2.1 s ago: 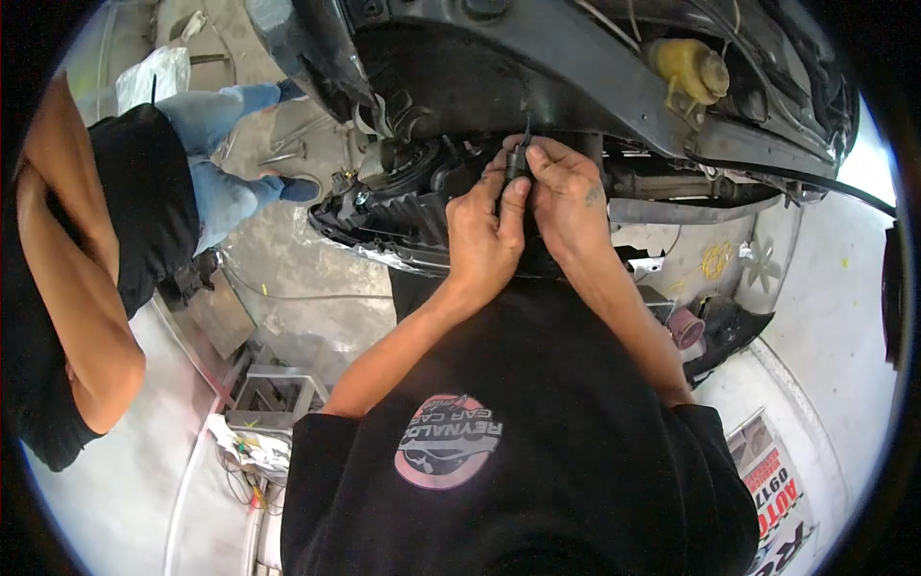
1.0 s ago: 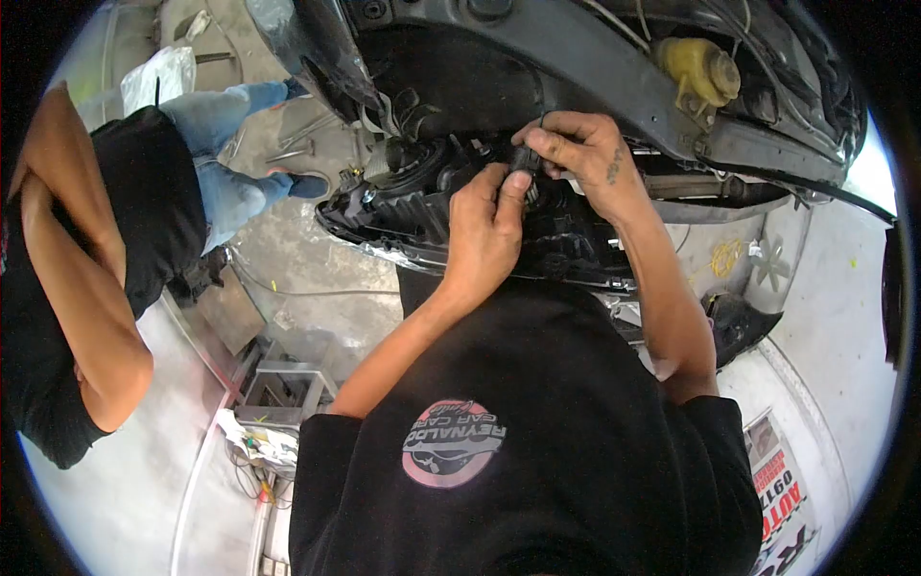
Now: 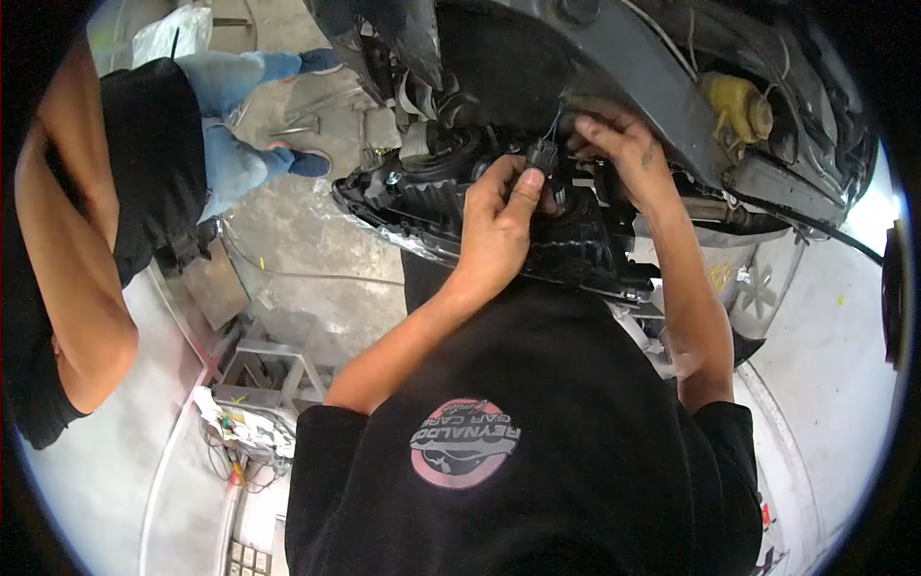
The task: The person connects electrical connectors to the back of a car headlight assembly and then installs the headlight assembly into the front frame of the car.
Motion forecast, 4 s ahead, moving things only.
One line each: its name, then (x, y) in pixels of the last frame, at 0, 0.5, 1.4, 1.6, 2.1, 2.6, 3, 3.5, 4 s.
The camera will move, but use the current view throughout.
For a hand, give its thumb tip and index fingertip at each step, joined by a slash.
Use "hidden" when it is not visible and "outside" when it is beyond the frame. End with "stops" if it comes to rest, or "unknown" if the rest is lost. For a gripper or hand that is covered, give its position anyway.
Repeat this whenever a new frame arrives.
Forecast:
large black connector with blue wires: (541, 157) (555, 162) (548, 154) (549, 157) (557, 153) (555, 159) (570, 177) stops
left hand: (540, 169)/(548, 179) (555, 176)/(552, 185) (559, 168)/(559, 171) (557, 172)/(556, 175) (568, 167)/(565, 161) (558, 176)/(554, 180) (567, 192)/(558, 176) stops
right hand: (581, 115)/(565, 109) (568, 161)/(554, 154) (570, 144)/(538, 133) (568, 155)/(534, 144) (577, 146)/(540, 149) (570, 158)/(551, 152) (596, 185)/(570, 152) (605, 182)/(585, 160) (611, 178)/(576, 156)

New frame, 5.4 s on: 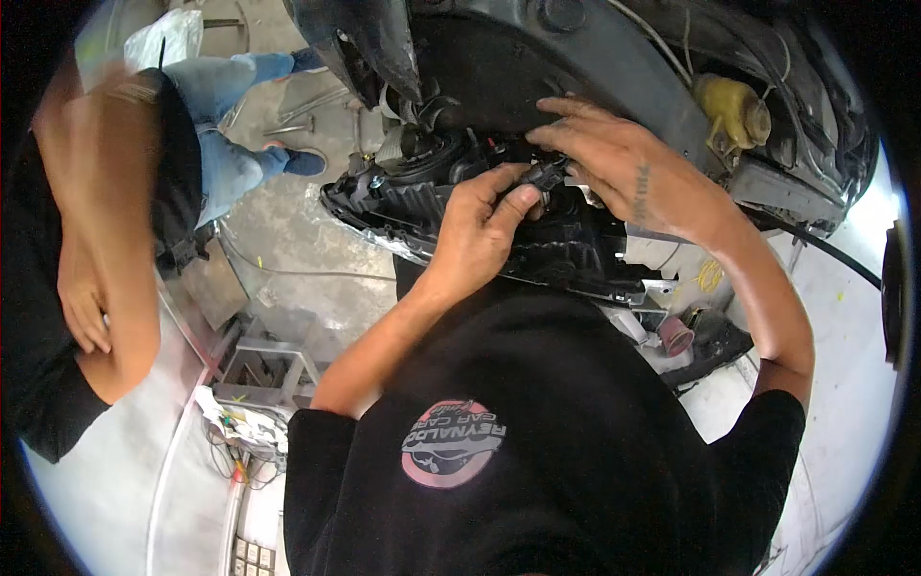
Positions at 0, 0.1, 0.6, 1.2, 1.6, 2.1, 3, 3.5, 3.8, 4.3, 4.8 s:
black headlight assembly: (481, 215) (481, 215) (481, 215) (481, 215) (481, 215) (481, 215) (481, 215) (481, 215) (481, 215) (493, 230) (492, 228)
large black connector with blue wires: (544, 176) (542, 175) (532, 173) (492, 188) (481, 184) (520, 158) (459, 181) (480, 189) (542, 181) stops
small black connector: hidden hidden hidden hidden hidden (613, 170) (593, 167) (606, 169) (598, 164) (592, 172) (579, 179)
left hand: (535, 189)/(542, 184) (535, 188)/(541, 185) (531, 183)/(544, 187) (517, 209)/(510, 190) (506, 204)/(490, 180) (522, 179)/(508, 134) (485, 207)/(458, 177) (488, 211)/(467, 179) (440, 263)/(451, 259) (412, 210)/(421, 213) (433, 185)/(437, 188)
right hand: (574, 171)/(544, 133) (576, 168)/(555, 143) (580, 155)/(565, 132) (540, 130)/(545, 91) (549, 128)/(554, 124) (623, 181)/(616, 174) (593, 159)/(586, 166) (609, 155)/(600, 157) (608, 158)/(599, 151) (600, 161)/(595, 155) (584, 173)/(580, 178)

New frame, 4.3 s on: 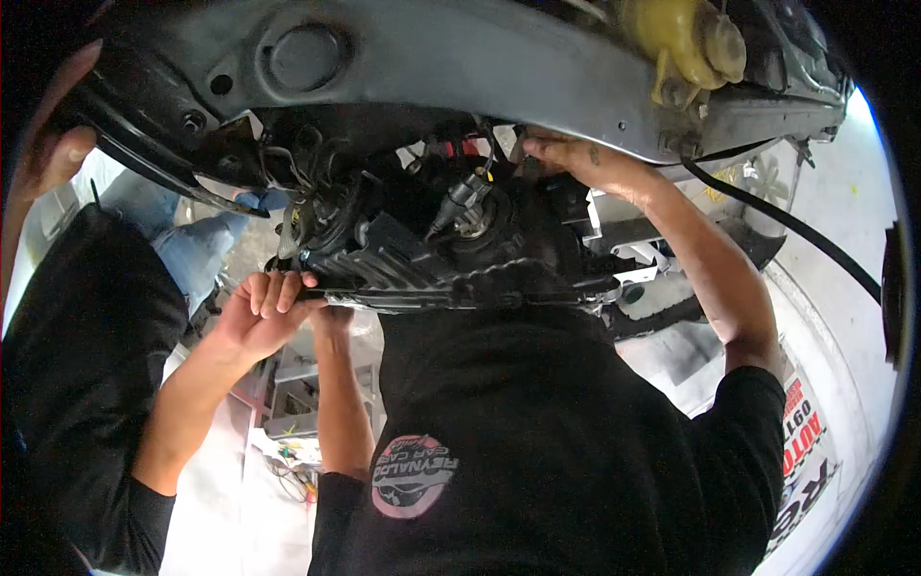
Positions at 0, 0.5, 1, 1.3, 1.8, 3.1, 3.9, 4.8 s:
black headlight assembly: (443, 245) (440, 244) (420, 258) (432, 265) (435, 248) (419, 256) (417, 276) (433, 287)
small black connector: (527, 156) (515, 167) (503, 160) (517, 163) (523, 164) (506, 168) (519, 176) (526, 187)
left hand: (353, 258)/(363, 257) (361, 231)/(369, 227) (352, 226)/(362, 221) (358, 222)/(369, 213) (345, 226)/(364, 219) (293, 296)/(311, 296) (263, 339)/(279, 370) (288, 336)/(301, 353)
right hand: (530, 142)/(527, 132) (517, 160)/(518, 163) (506, 160)/(501, 150) (524, 166)/(521, 155) (528, 168)/(524, 161) (500, 142)/(504, 132) (519, 144)/(512, 145) (531, 155)/(513, 158)

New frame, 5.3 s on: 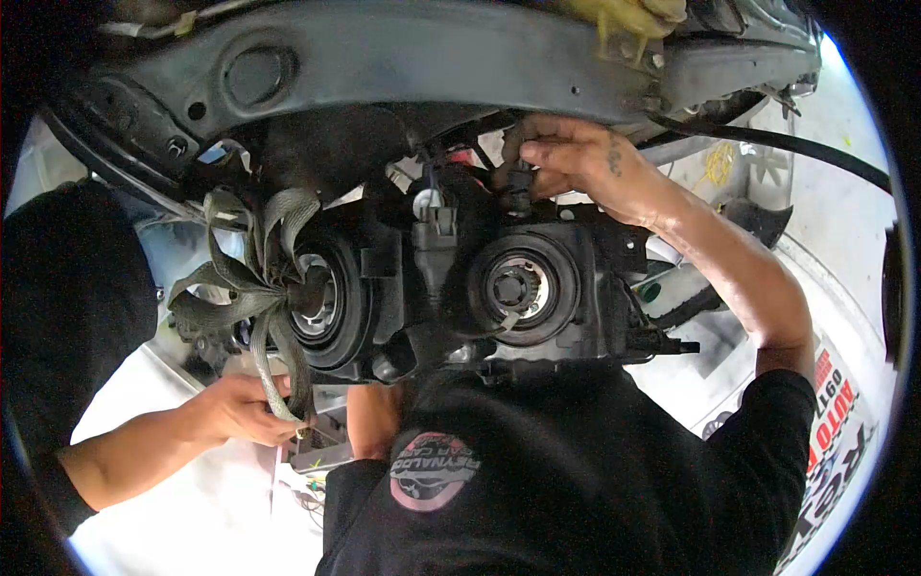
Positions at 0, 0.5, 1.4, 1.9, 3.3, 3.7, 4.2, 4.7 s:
small black connector: (520, 183) (538, 168) (520, 179) (527, 177) (520, 187) stops
left hand: (278, 376)/(297, 388) (309, 349)/(314, 364) (288, 335)/(285, 362) (284, 345)/(278, 370) (296, 386)/(289, 399) (298, 392)/(304, 390) (297, 395)/(307, 392) (292, 374)/(309, 388)
right hand: (526, 148)/(508, 152) (543, 141)/(522, 145) (527, 147)/(514, 142) (532, 154)/(521, 151) (512, 156)/(508, 162) (510, 169)/(503, 173) (508, 152)/(503, 155) (509, 164)/(501, 168)

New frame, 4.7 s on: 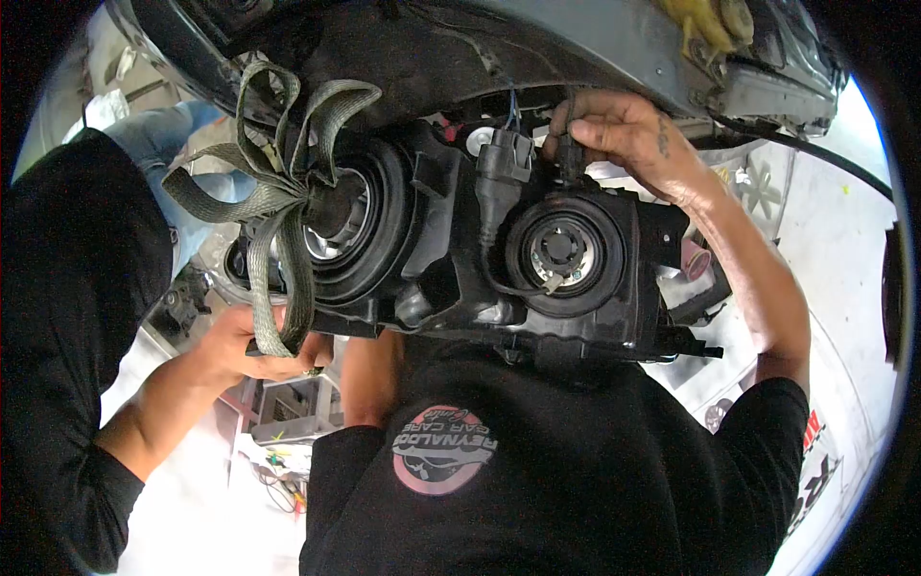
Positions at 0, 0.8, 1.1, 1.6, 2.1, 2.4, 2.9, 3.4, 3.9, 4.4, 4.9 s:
black headlight assembly: (463, 248) (451, 244) (461, 250) (448, 256) (450, 255) (446, 260) (459, 275) (458, 265) stops
small black connector: (570, 156) (559, 151) (577, 157) (585, 162) (580, 163) (601, 160) (601, 181) (570, 170) (570, 173) stops
left hand: (290, 327)/(308, 346) (292, 336)/(290, 342) (296, 312)/(280, 343) (267, 307)/(262, 325) (273, 286)/(266, 321) (272, 318)/(276, 340) (297, 351)/(304, 349) (288, 324)/(306, 339) (277, 315)/(298, 347) (282, 355)/(298, 344) (283, 364)/(296, 343)
right hand: (573, 130)/(557, 135) (569, 138)/(554, 128) (587, 134)/(566, 129) (596, 141)/(588, 143) (584, 146)/(574, 151) (606, 139)/(588, 147) (602, 163)/(597, 171) (569, 150)/(571, 154) (564, 155)/(577, 165) (566, 164)/(584, 176) (565, 163)/(579, 173)

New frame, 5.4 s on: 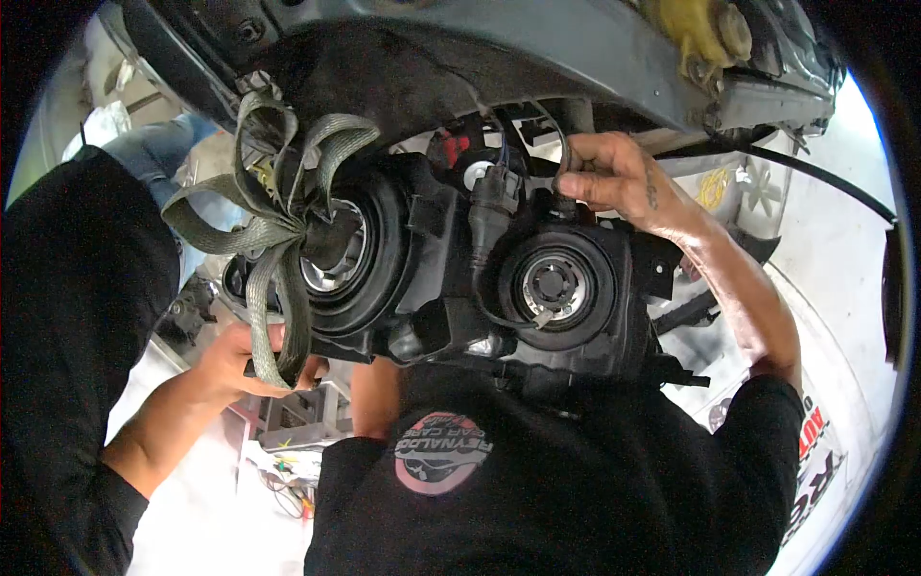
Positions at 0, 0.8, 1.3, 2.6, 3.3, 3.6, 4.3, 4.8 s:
black headlight assembly: (455, 276) (449, 264) (451, 264) (487, 189) (470, 194) (494, 210) (476, 224) (465, 310)
small black connector: (564, 199) (552, 167) hidden hidden hidden hidden hidden hidden
left hand: (303, 389)/(305, 371) (291, 346)/(307, 353) (337, 302)/(336, 309) (361, 225)/(384, 205) (354, 217)/(381, 196) (374, 289)/(378, 235) (286, 289)/(295, 249) (296, 271)/(322, 217)
right hand: (560, 184)/(574, 191) (543, 154)/(556, 168) (568, 198)/(543, 135) (601, 122)/(593, 116) (608, 117)/(601, 112) (607, 120)/(598, 107) (615, 121)/(608, 101) (656, 230)/(646, 186)

